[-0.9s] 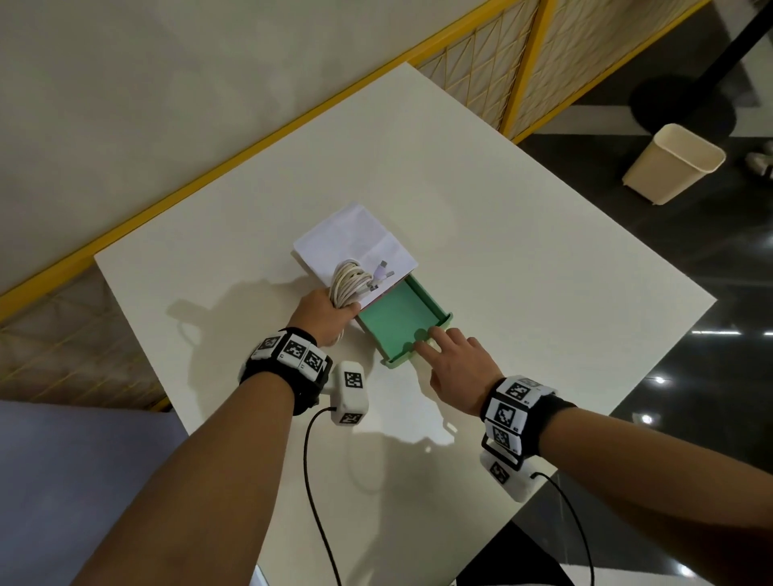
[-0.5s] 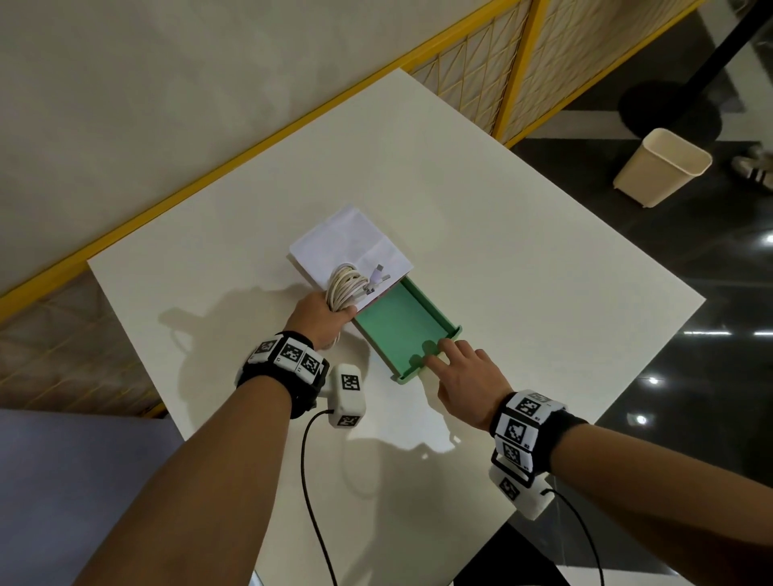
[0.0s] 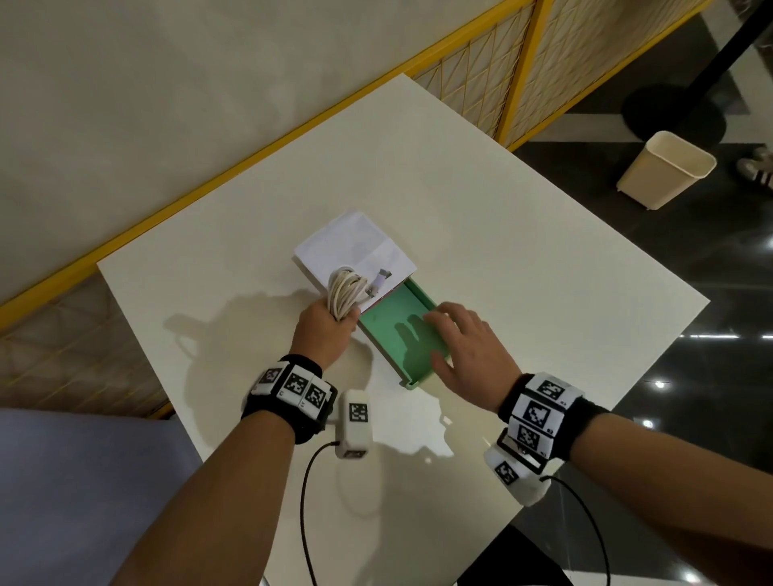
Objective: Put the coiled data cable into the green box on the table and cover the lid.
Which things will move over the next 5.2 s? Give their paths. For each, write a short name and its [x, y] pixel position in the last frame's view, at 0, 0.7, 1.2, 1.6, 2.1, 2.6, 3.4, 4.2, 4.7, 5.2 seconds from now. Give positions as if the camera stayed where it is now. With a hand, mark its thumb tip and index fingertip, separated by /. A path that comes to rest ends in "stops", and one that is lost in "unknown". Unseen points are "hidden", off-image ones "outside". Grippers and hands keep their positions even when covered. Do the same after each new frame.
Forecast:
coiled white data cable: [347, 291] [356, 316] [369, 317] [397, 298] [408, 331] [397, 317] [390, 318] stops
left hand: [356, 306]/[352, 323] [387, 312]/[397, 310] [397, 312]/[413, 307] [406, 323]/[401, 311] [370, 331]/[354, 295] [365, 317]/[359, 303] [372, 326]/[360, 308] stops
right hand: [433, 353]/[426, 321] [374, 372]/[372, 311] [378, 363]/[386, 324] [407, 336]/[419, 317] [434, 354]/[444, 353] [417, 340]/[427, 344] [422, 337]/[416, 295] [399, 324]/[408, 290] [384, 337]/[403, 297] [396, 326]/[399, 318]

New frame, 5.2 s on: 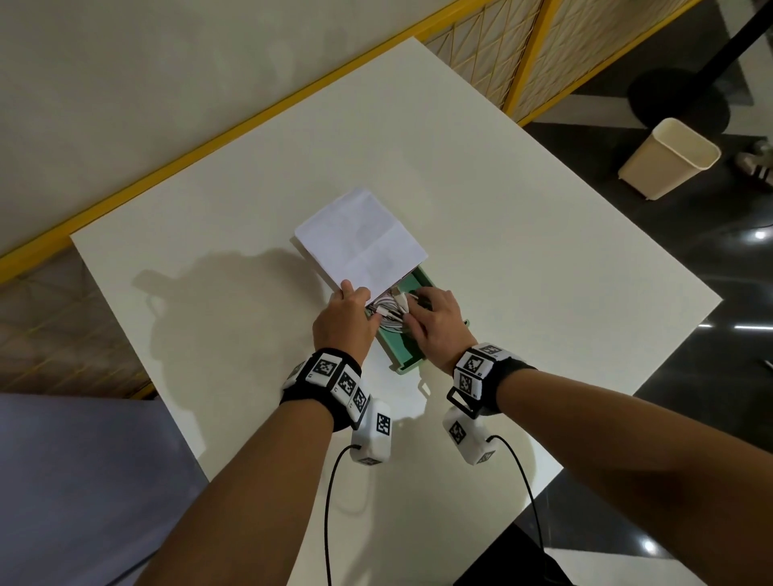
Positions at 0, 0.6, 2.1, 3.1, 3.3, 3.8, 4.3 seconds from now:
coiled white data cable: [393, 311] [396, 308] [402, 301] [401, 289] [401, 289] hidden hidden
green box drawer: [405, 325] [399, 327] [400, 312] [400, 301] [395, 296] [388, 294] [388, 294]
left hand: [379, 313]/[367, 298] [378, 312]/[367, 295] [361, 314]/[366, 293] [332, 279]/[329, 275] [333, 280]/[332, 266] [331, 279]/[333, 259] [243, 435]/[247, 427]
right hand: [405, 317]/[406, 307] [394, 343]/[407, 285] [441, 332]/[418, 318] [434, 273]/[423, 297] [430, 256]/[414, 284] [420, 258]/[431, 261] [427, 299]/[413, 253]

